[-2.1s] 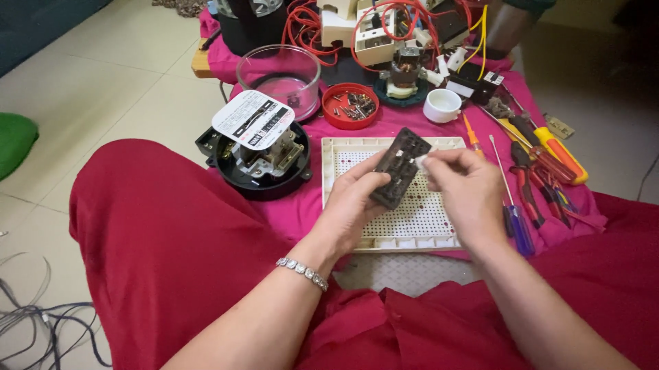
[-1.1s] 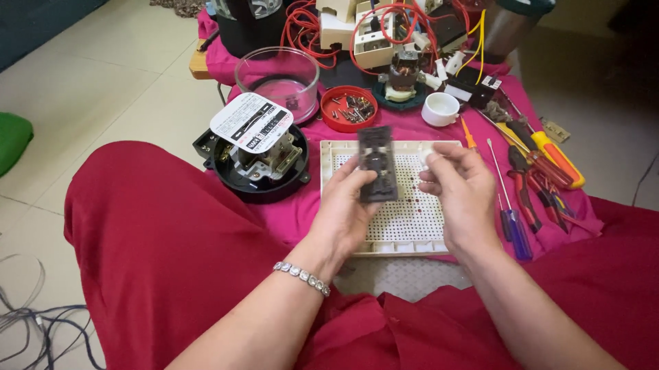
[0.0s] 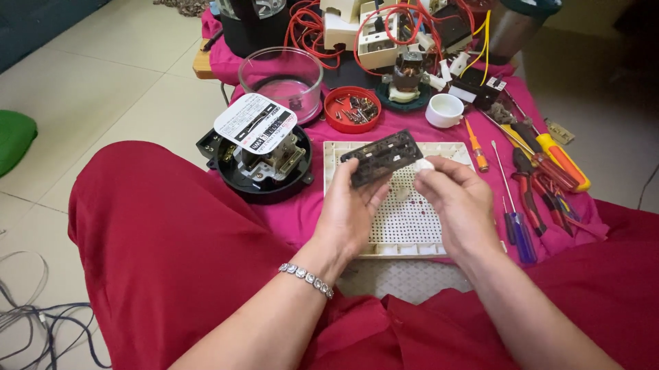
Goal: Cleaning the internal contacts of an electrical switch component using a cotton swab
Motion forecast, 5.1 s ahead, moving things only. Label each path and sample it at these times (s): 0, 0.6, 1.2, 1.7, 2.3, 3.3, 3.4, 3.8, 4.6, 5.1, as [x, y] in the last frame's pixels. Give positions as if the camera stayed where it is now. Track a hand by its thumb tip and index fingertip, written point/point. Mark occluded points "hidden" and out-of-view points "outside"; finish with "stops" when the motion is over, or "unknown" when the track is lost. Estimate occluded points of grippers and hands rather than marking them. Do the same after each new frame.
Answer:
black rectangular terminal block: [381, 158] [395, 169] [397, 178] [388, 180] [390, 180] [390, 182] [391, 183] [388, 183] stops
white cotton wad: [423, 166] [431, 162] [415, 171] [403, 175] [409, 170] [411, 168] [413, 167] [404, 174] [402, 178] [413, 164]
left hand: [352, 156]/[367, 160] [384, 192]/[375, 153] [396, 200]/[383, 154] [385, 171]/[378, 157] [389, 174]/[380, 156] [384, 175]/[378, 163] [385, 174]/[379, 162] [385, 175]/[376, 161] [384, 176]/[376, 162] [380, 170]/[375, 157]
right hand: [423, 168]/[431, 158] [436, 164]/[440, 155] [422, 174]/[420, 169] [410, 177]/[411, 174] [417, 172]/[419, 167] [421, 168]/[423, 163] [421, 168]/[423, 163] [412, 177]/[411, 173] [407, 181]/[406, 178] [421, 164]/[422, 162]

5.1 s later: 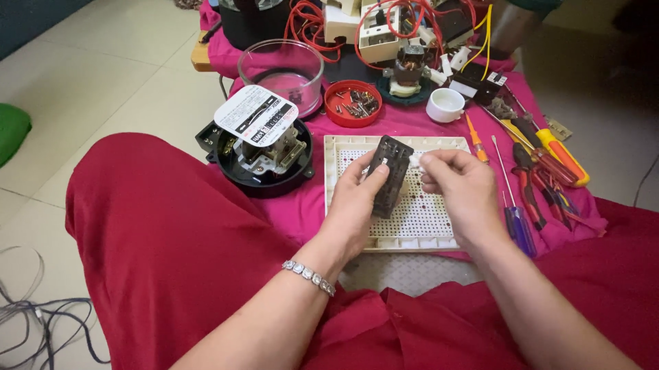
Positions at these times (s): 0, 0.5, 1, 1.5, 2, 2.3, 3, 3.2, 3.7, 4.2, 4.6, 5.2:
black rectangular terminal block: [387, 176] [390, 180] [388, 169] [379, 170] [382, 170] [383, 167] [380, 169] [381, 168] [386, 165] [379, 155] [363, 155] [367, 125]
white cotton wad: [417, 159] [403, 178] [419, 169] [388, 182] [387, 185] [408, 181] [388, 179] [386, 178] [404, 168] [454, 184] [429, 173] [397, 159]
left hand: [383, 165]/[378, 152] [387, 173]/[380, 158] [374, 155]/[374, 146] [372, 161]/[365, 150] [376, 158]/[368, 145] [374, 155]/[367, 142] [374, 158]/[364, 147] [376, 156]/[365, 147] [374, 153]/[370, 144] [356, 143]/[373, 142] [342, 148]/[351, 144] [352, 142]/[345, 135]
right hand: [425, 160]/[426, 158] [409, 183]/[405, 182] [431, 163]/[429, 165] [393, 187]/[390, 183] [391, 188]/[388, 184] [418, 179]/[412, 175] [399, 178]/[391, 175] [394, 181]/[393, 177] [416, 169]/[412, 167] [458, 176]/[456, 166] [384, 186]/[377, 197] [385, 138]/[387, 148]

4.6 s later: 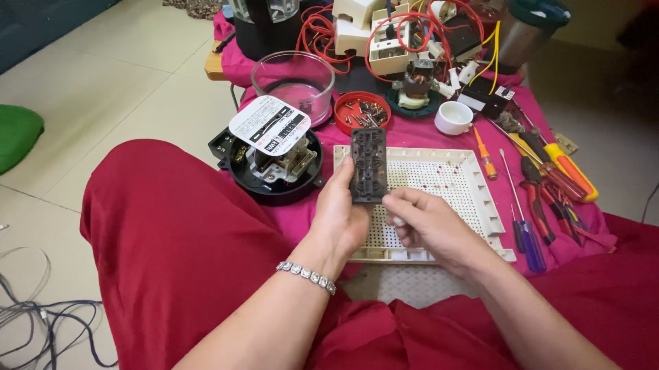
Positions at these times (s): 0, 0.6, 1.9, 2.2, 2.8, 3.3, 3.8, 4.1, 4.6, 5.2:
black rectangular terminal block: [369, 165] [367, 138] [321, 146] stops
white cotton wad: [432, 183] [400, 169] hidden hidden hidden hidden [548, 121] [523, 153] [476, 172] [425, 192]
small black circuit breaker switch: [498, 102] [498, 102] [498, 102] [498, 102] [512, 86] [514, 98] [522, 84] [486, 111] [391, 172] [367, 173]
left hand: [347, 158]/[355, 154] [357, 152]/[350, 145] [436, 225]/[430, 191] [437, 229]/[434, 195] [433, 232]/[433, 203] [431, 235]/[433, 208] [430, 236]/[431, 209] [422, 221]/[421, 191] [388, 172]/[377, 167] [354, 160]/[362, 166]
right hand: [388, 196]/[381, 206] [389, 148]/[391, 158] [520, 76]/[536, 103] [524, 87]/[535, 118] [512, 100]/[524, 121] [518, 98]/[534, 114] [559, 87]/[547, 98] [517, 120]/[509, 131] [400, 186]/[404, 195] [427, 192]/[422, 185]

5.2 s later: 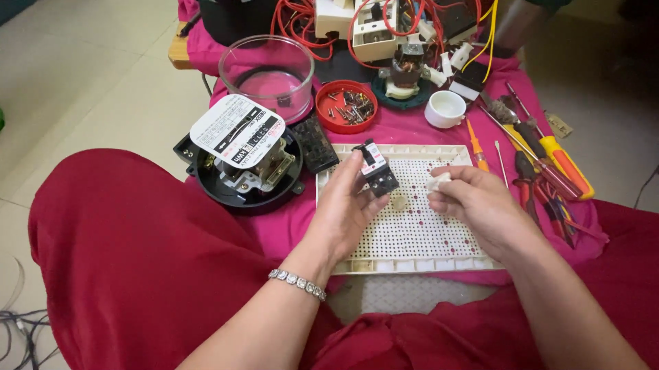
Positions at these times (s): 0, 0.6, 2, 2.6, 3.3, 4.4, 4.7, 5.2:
white cotton wad: [438, 183] [382, 193] [380, 173] [419, 166] [417, 166] [389, 173] [409, 166] [408, 169]
small black circuit breaker switch: [375, 170] [381, 178] [381, 182] [406, 186] [402, 184] [386, 183] [399, 192] [397, 190]
left hand: [356, 148]/[365, 153] [362, 157]/[377, 171] [367, 154]/[384, 172] [428, 195]/[410, 180] [408, 167]/[398, 175] [380, 146]/[381, 160] [396, 158]/[400, 170] [394, 151]/[399, 168]
right hand: [440, 184]/[433, 174] [393, 194]/[378, 181] [385, 180]/[388, 175] [429, 163]/[420, 163] [425, 167]/[420, 169] [397, 176]/[397, 172] [415, 167]/[413, 162] [414, 169]/[415, 162]

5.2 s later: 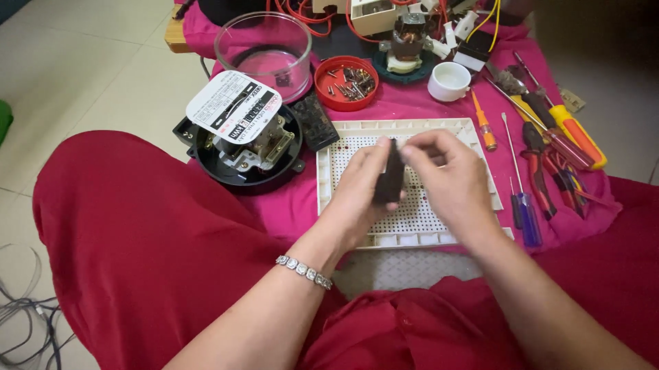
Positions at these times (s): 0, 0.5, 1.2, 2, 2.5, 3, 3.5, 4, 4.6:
white cotton wad: [402, 152] [406, 140] [370, 151] [406, 138] [388, 144] [417, 150] [395, 134] [407, 140] [413, 146]
small black circuit breaker switch: [389, 173] [382, 160] [368, 158] [385, 154] [381, 158] [383, 155] [379, 148] [389, 148] [392, 147]
left hand: [384, 133]/[392, 151] [369, 123]/[387, 141] [349, 131]/[367, 145] [411, 170]/[392, 137] [401, 168]/[390, 138] [405, 162]/[386, 127] [401, 152]/[382, 117] [408, 168]/[391, 128] [410, 168]/[393, 129]
right hand: [408, 151]/[408, 145] [411, 137]/[411, 132] [377, 159]/[378, 155] [413, 135]/[414, 126] [400, 150]/[395, 143] [423, 148]/[419, 140] [408, 143]/[404, 128] [415, 156]/[408, 134] [420, 154]/[417, 140]

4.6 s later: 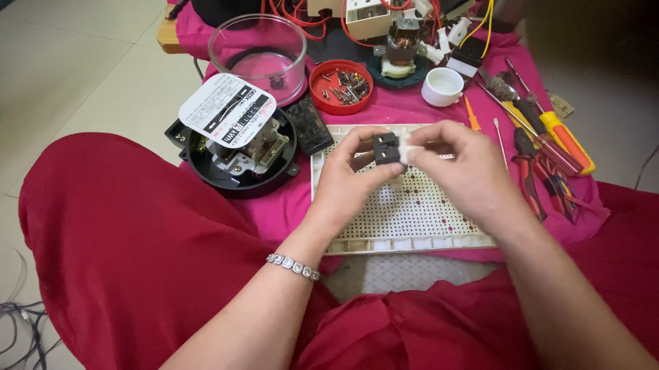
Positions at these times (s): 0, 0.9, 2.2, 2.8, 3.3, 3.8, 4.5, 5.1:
white cotton wad: [407, 149] [413, 151] [402, 147] [419, 153] [423, 141] [414, 138] [406, 152] [410, 152]
small black circuit breaker switch: [386, 150] [396, 161] [391, 158] [393, 165] [400, 165] [389, 162] [376, 155] [375, 151]
left hand: [403, 171]/[387, 132] [386, 142]/[384, 128] [407, 170]/[383, 119] [404, 187]/[387, 128] [421, 179]/[404, 153] [409, 161]/[394, 144] [385, 139]/[374, 145] [393, 156]/[371, 133]
right hand: [413, 157]/[411, 143] [415, 146]/[409, 136] [406, 141]/[403, 136] [420, 146]/[419, 142] [431, 134]/[421, 133] [417, 138]/[413, 134] [409, 139]/[408, 136] [413, 137]/[408, 136]

